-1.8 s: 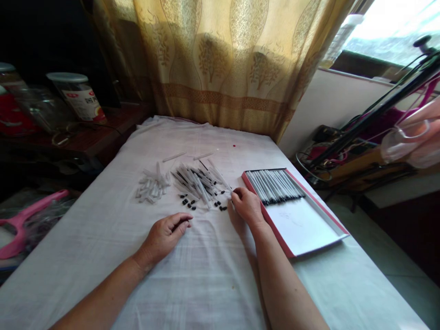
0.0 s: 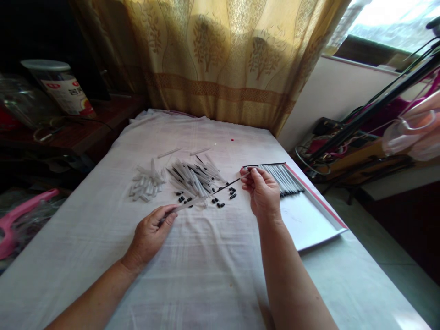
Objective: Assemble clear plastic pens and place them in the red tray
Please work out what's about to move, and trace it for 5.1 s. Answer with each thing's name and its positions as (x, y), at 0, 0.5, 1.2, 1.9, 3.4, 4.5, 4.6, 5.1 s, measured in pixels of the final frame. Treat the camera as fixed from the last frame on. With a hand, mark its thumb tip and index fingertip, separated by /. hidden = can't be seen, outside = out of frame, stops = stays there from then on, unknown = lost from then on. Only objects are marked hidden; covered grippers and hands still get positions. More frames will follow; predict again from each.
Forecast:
clear plastic pen barrel: (189, 204) (187, 205) (185, 205) (192, 210) (195, 214) stops
black ink refill: (225, 186) (208, 193) hidden hidden hidden hidden hidden hidden
small black pen end plug: (221, 205) (221, 205) (223, 205) (225, 205) (212, 210) (214, 213) (214, 212) (218, 207)
left hand: (175, 214)/(178, 208) (176, 214)/(179, 209) (176, 216)/(178, 209) (178, 218)/(181, 211) (181, 221)/(186, 214) (181, 221)/(185, 215) (181, 221)/(185, 215) (178, 217)/(180, 220)
right hand: (252, 167)/(249, 169) (231, 175)/(228, 176) (202, 198)/(191, 200) (226, 206)/(222, 205) (215, 212)/(211, 209) (216, 212)/(212, 213) (215, 212)/(212, 212) (219, 208)/(218, 205)

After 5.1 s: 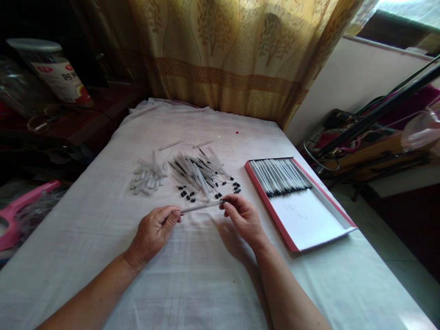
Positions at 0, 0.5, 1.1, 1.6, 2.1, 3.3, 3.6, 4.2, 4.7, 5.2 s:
clear plastic pen barrel: (199, 207) (199, 208) (197, 209) (197, 208) (199, 207) (208, 211) (206, 217) (204, 218) (209, 214) (305, 167)
clear plastic pen cap: hidden hidden hidden hidden hidden (185, 210) (191, 217) hidden hidden hidden
left hand: (180, 212)/(182, 215) (180, 213)/(182, 213) (179, 213)/(179, 209) (178, 213)/(178, 209) (182, 204)/(183, 194) (184, 214)/(185, 210) (189, 219)/(192, 215) (190, 221)/(192, 218) (191, 216)/(193, 207) (190, 214)/(192, 202)
right hand: (223, 204)/(221, 201) (221, 205)/(220, 201) (219, 205)/(220, 217) (219, 206)/(218, 214) (218, 212)/(213, 210) (228, 215)/(221, 212) (223, 221)/(215, 217) (219, 220)/(212, 220) (229, 216)/(221, 214) (315, 174)/(314, 171)

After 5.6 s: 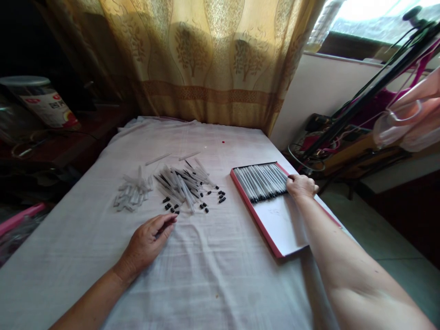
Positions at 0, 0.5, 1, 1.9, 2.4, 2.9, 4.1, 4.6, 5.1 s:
black ink refill: hidden hidden hidden hidden hidden (206, 182) (208, 188) (184, 199) hidden
right hand: (289, 180)/(286, 178) (261, 169)/(257, 167) (201, 192)/(200, 189) (194, 202)/(194, 205) (207, 191)/(207, 191) (216, 187)/(215, 188) (231, 169)/(232, 172) (197, 185)/(197, 187) (181, 200)/(180, 206)

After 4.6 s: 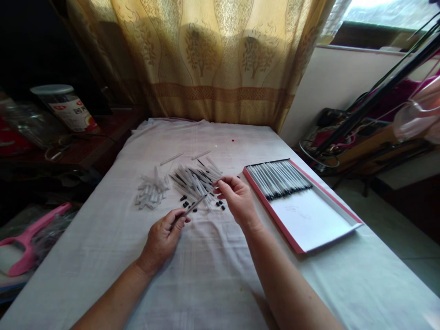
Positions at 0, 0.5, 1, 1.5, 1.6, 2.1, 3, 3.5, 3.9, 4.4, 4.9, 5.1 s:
clear plastic pen barrel: (195, 205) (191, 208) (195, 210) (203, 216) stops
small black pen end plug: hidden hidden (224, 207) (221, 213) (219, 214) stops
left hand: (184, 219)/(186, 213) (184, 219)/(187, 213) (186, 221)/(189, 215) (189, 224)/(194, 217) (190, 224)/(195, 217) (190, 225)/(195, 218) (190, 225)/(195, 220) (190, 226)/(192, 214) (189, 224)/(188, 216) (188, 224)/(188, 219) (187, 224)/(188, 221) (187, 223)/(186, 222)
right hand: (217, 182)/(216, 184) (202, 197)/(200, 202) (225, 202)/(224, 202) (224, 214)/(218, 211) (222, 216)/(216, 212) (220, 218)/(213, 214) (220, 220)/(216, 219) (221, 220)/(217, 218) stops

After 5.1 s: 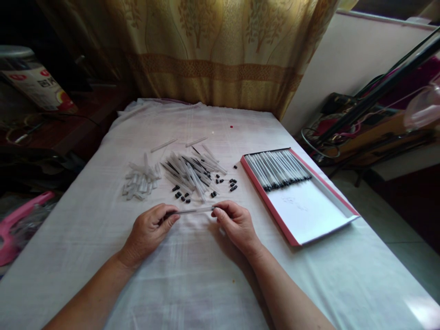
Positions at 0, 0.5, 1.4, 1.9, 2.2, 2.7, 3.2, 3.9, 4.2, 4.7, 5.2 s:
clear plastic pen barrel: (193, 211) (192, 212) (191, 215) (200, 205) (200, 205) (197, 213) (196, 219) (274, 160) (264, 169) hidden hidden
clear plastic pen cap: hidden hidden hidden (157, 200) (167, 207) (179, 215) hidden hidden hidden hidden hidden
left hand: (178, 215)/(177, 214) (177, 215)/(177, 212) (161, 192)/(161, 186) (157, 203)/(157, 198) (168, 209)/(168, 205) (181, 218)/(181, 214) (184, 223)/(184, 220) (181, 214)/(182, 201) (182, 214)/(184, 204) (182, 216)/(186, 207) (182, 216)/(187, 209)
right hand: (215, 210)/(212, 211) (213, 209)/(214, 217) (210, 215)/(205, 213) (218, 206)/(213, 204) (219, 207)/(214, 205) (216, 213)/(210, 210) (212, 218)/(206, 220) (278, 168)/(279, 168) (269, 171)/(268, 171) (267, 172)/(265, 171) (212, 190)/(214, 193)

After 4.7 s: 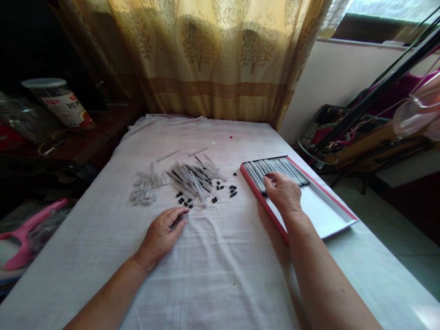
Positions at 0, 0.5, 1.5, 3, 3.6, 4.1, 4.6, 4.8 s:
right hand: (264, 178)/(263, 178) (213, 196)/(215, 198) (207, 213)/(204, 213) (243, 196)/(240, 196) (241, 197)/(239, 196) (210, 220)/(203, 206) (217, 202)/(210, 198) (215, 203)/(210, 200)

